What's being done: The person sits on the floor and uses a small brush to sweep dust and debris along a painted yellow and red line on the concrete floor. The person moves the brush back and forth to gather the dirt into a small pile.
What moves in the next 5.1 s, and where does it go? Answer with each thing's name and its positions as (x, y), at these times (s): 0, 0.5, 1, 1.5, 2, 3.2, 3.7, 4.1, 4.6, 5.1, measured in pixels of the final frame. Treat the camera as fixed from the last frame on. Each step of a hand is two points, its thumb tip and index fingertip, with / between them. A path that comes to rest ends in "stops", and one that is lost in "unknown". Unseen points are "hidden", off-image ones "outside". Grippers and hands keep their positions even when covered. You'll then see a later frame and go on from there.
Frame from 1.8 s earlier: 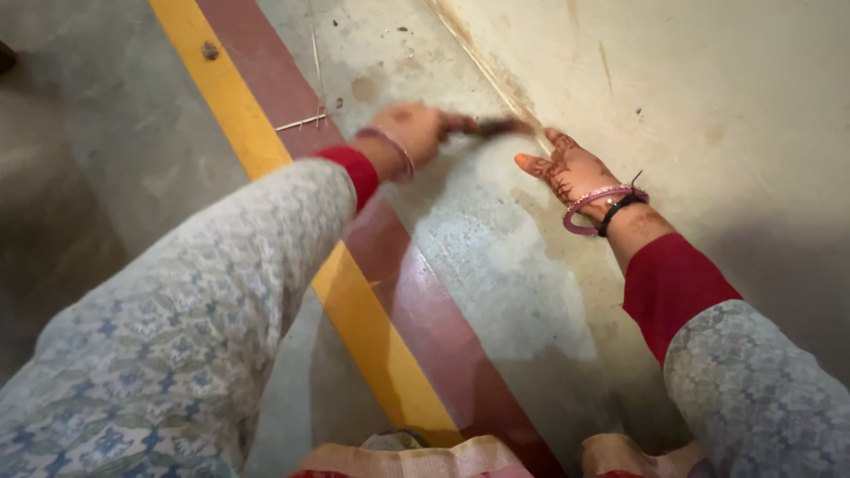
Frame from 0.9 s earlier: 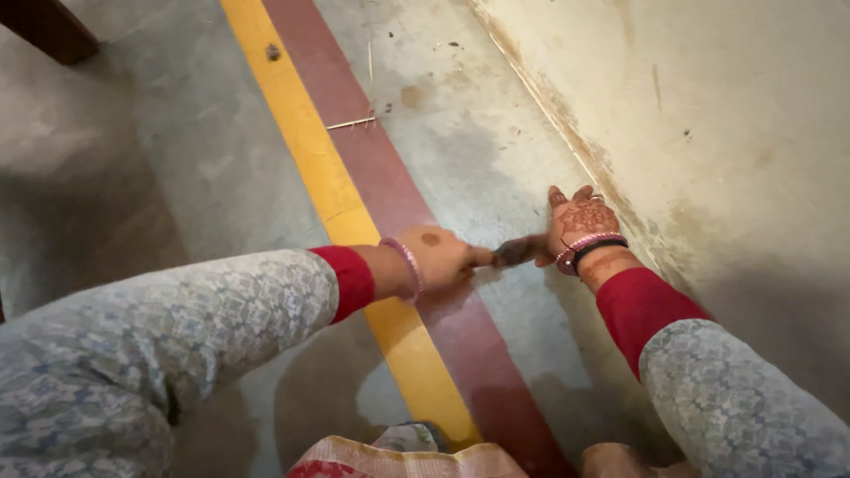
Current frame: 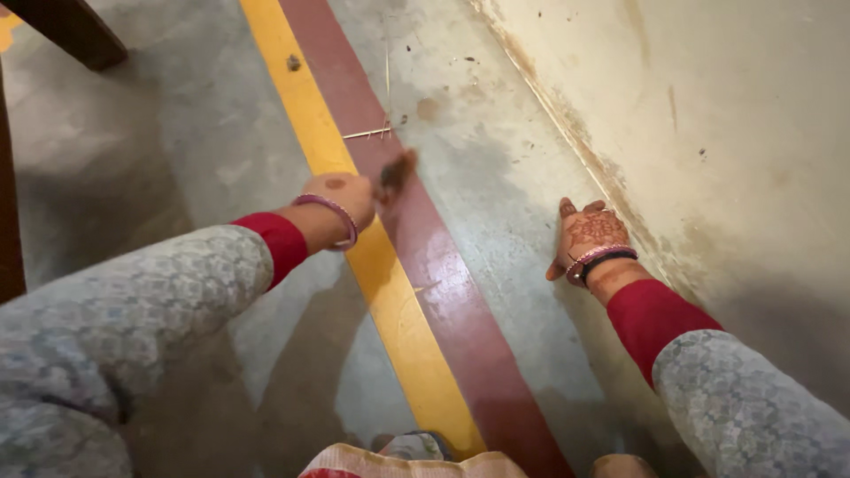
small paintbrush with dark handle: (386, 181) (464, 339) (458, 261) (365, 192) (419, 269) (498, 309) (478, 323) (388, 194) (510, 151) (466, 161)
left hand: (364, 210)/(392, 204) (447, 325)/(464, 323) (428, 253)/(447, 246) (345, 201)/(341, 200) (391, 250)/(399, 254) (469, 304)/(472, 297) (435, 314)/(439, 305) (379, 216)/(377, 216) (518, 159)/(500, 179) (469, 192)/(469, 153)
right hand: (555, 274)/(569, 202) (556, 274)/(573, 196) (557, 272)/(573, 192) (556, 269)/(574, 198) (557, 269)/(575, 196) (569, 276)/(583, 222) (570, 273)/(581, 224) (562, 273)/(556, 197) (615, 193)/(572, 127) (637, 242)/(605, 175)

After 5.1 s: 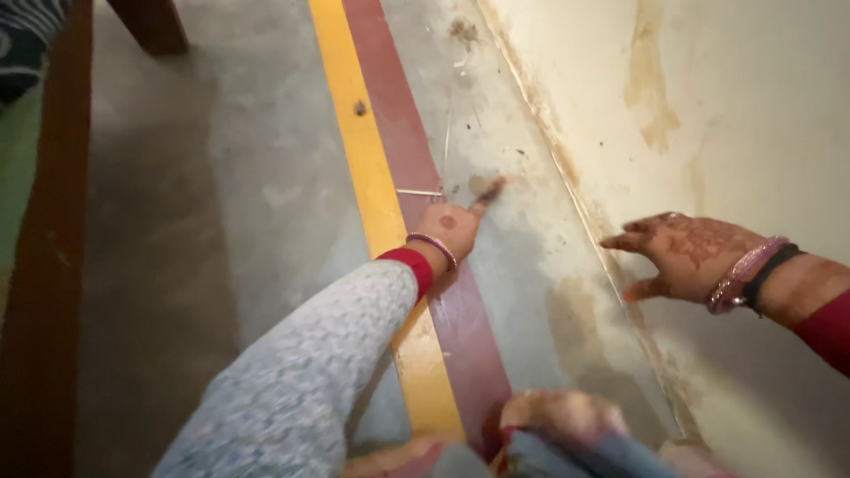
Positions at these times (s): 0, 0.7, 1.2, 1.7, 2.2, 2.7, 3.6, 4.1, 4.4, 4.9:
small paintbrush with dark handle: (483, 200) (490, 196) (498, 173) (459, 218) (389, 272) (381, 166) (345, 227) (343, 222) (346, 195) (303, 181)
short pale stick: (418, 193) (418, 193) (414, 182) (406, 128) stops
left hand: (481, 228)/(487, 194) (343, 233)/(317, 188) (302, 292)/(286, 267) (308, 295)/(289, 271) (451, 315)/(442, 294) (433, 294)/(424, 272) (476, 280)/(464, 261) (457, 276)/(451, 263) (463, 275)/(456, 266) (470, 277)/(463, 263)
right hand: (629, 297)/(607, 234) (479, 211)/(486, 205) (485, 185)/(482, 174) (452, 230)/(448, 222) (395, 250)/(391, 255) (382, 179)/(381, 170) (360, 231)/(348, 226) (362, 214)/(347, 210) (349, 185)/(347, 188) (298, 184)/(307, 183)

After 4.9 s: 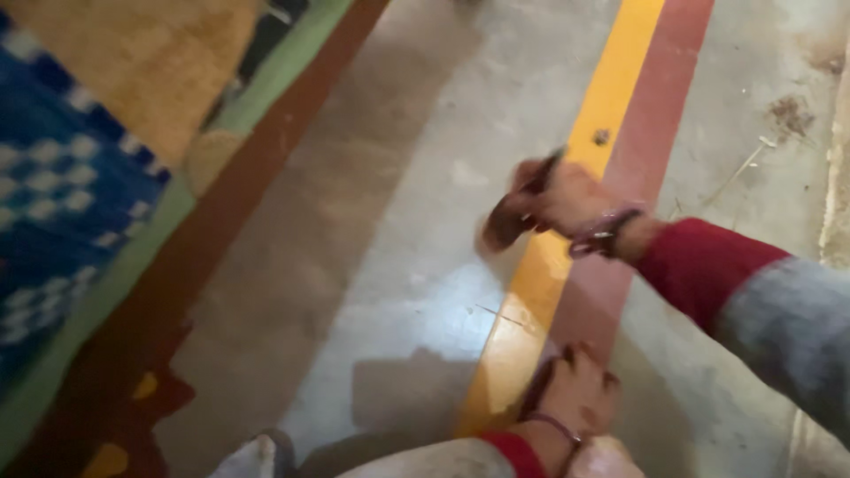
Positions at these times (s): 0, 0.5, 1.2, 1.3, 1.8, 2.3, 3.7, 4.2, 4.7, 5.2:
small paintbrush with dark handle: (522, 203) (532, 190) (521, 197) (591, 153) (416, 214) (591, 120) (554, 222) (487, 285) (554, 191) (540, 202)
left hand: (607, 397)/(606, 372) (600, 409)/(609, 393) (511, 352)/(500, 282) (511, 350)/(499, 279) (501, 317)/(496, 287) (503, 345)/(502, 273) (546, 357)/(541, 323) (433, 302)/(435, 299) (390, 298)/(391, 286) (396, 293)/(392, 278)
right hand: (516, 204)/(523, 207) (536, 195)/(528, 196) (530, 204)/(514, 193) (599, 168)/(588, 157) (427, 217)/(414, 213) (604, 121)/(589, 121) (563, 234)/(550, 228) (490, 292)/(481, 287) (538, 204)/(530, 193) (533, 211)/(528, 204)

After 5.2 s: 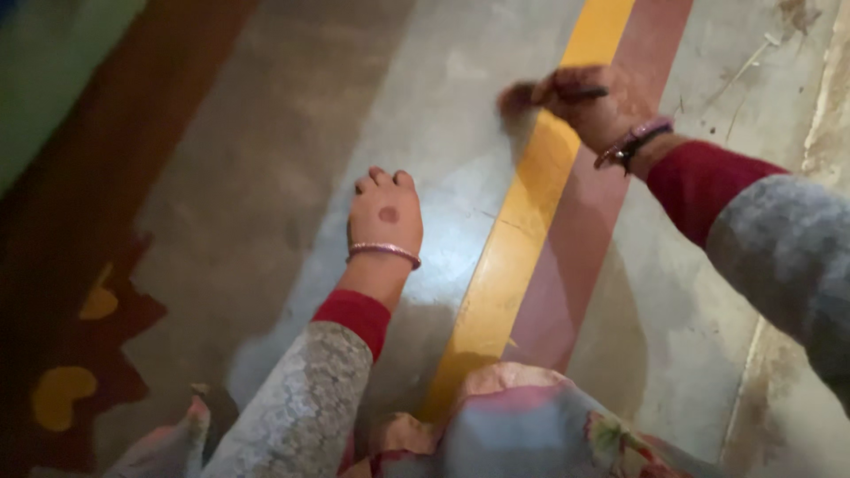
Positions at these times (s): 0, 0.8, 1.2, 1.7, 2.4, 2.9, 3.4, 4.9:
small paintbrush with dark handle: (547, 94) (524, 89) (497, 144) (468, 199) (482, 213) (533, 120) (571, 126) (596, 166)
left hand: (398, 199)/(393, 185) (399, 208)/(389, 178) (399, 209)/(386, 178) (406, 207)/(392, 178) (394, 188)/(395, 181) (386, 180)/(390, 177) (390, 176)/(395, 174) (403, 187)/(402, 179)
right hand: (540, 105)/(535, 98) (517, 101)/(510, 95) (508, 156)/(494, 145) (491, 205)/(478, 197) (489, 216)/(479, 211) (534, 142)/(517, 137) (578, 145)/(565, 135) (593, 185)/(575, 178)

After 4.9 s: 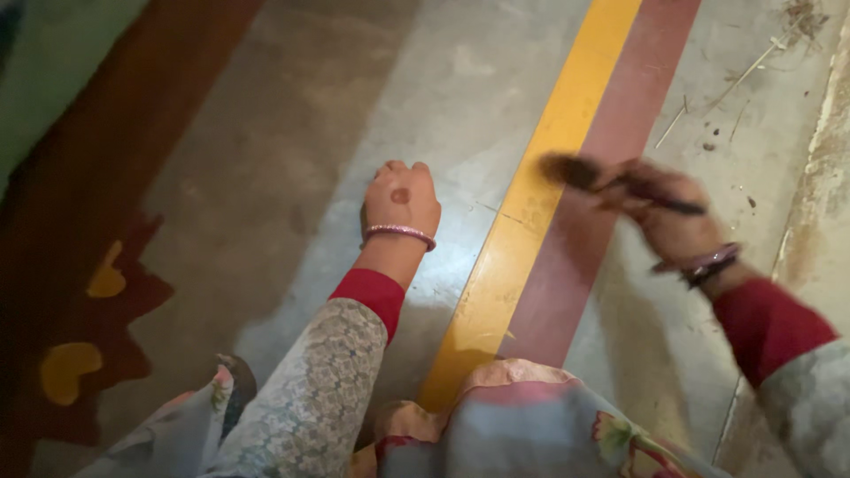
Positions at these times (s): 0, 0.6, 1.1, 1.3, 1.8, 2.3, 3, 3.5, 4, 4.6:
small paintbrush with dark handle: (619, 185) (662, 159) (621, 181) (651, 168) (663, 179) (603, 225) outside (779, 42) (561, 286) (574, 319)
left hand: (417, 191)/(416, 182) (420, 189)/(418, 181) (426, 192)/(425, 183) (427, 195)/(425, 184) (431, 192)/(430, 187) (457, 199)/(453, 191) outside (690, 81)/outside (554, 254)/(571, 262) (567, 310)/(578, 318)
right hand: (614, 203)/(597, 196) (650, 174)/(638, 168) (625, 199)/(606, 188) (632, 185)/(621, 180) (653, 186)/(644, 181) (611, 235)/(597, 225) (824, 233)/outside outside outside (697, 339)/(697, 326)

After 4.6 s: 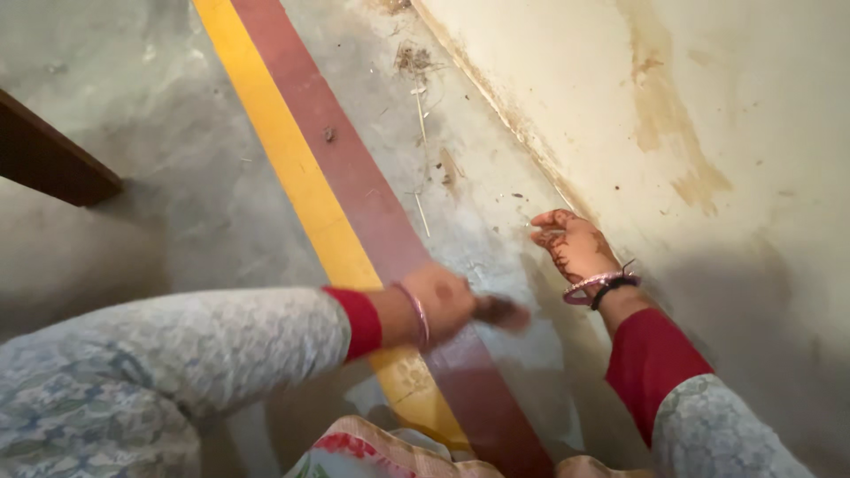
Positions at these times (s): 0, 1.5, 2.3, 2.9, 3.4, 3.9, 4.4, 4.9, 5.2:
small paintbrush with dark handle: (478, 307) (547, 305) (531, 213) (537, 234) (520, 299) (474, 216) (453, 219) (398, 184) (438, 288)
short pale stick: (422, 214) (422, 214) (422, 214) (422, 214) (422, 214) (412, 186) (401, 156) (389, 121) (390, 101)
long thin straw: (421, 119) (421, 119) (421, 119) (421, 119) (421, 119) (421, 119) (421, 119) (415, 101) (416, 106)
left hand: (467, 308)/(481, 303) (548, 302)/(536, 287) (520, 207)/(517, 215) (520, 228)/(527, 242) (485, 282)/(499, 276) (451, 205)/(459, 212) (428, 219)/(434, 225) (374, 206)/(400, 195) (409, 267)/(429, 274)
right hand: (542, 235)/(536, 229) (482, 360)/(480, 303) (478, 379)/(480, 301) (475, 384)/(480, 295) (484, 353)/(483, 307) (490, 318)/(486, 293) (514, 330)/(536, 244) (518, 323)/(532, 233) (520, 324)/(534, 234)

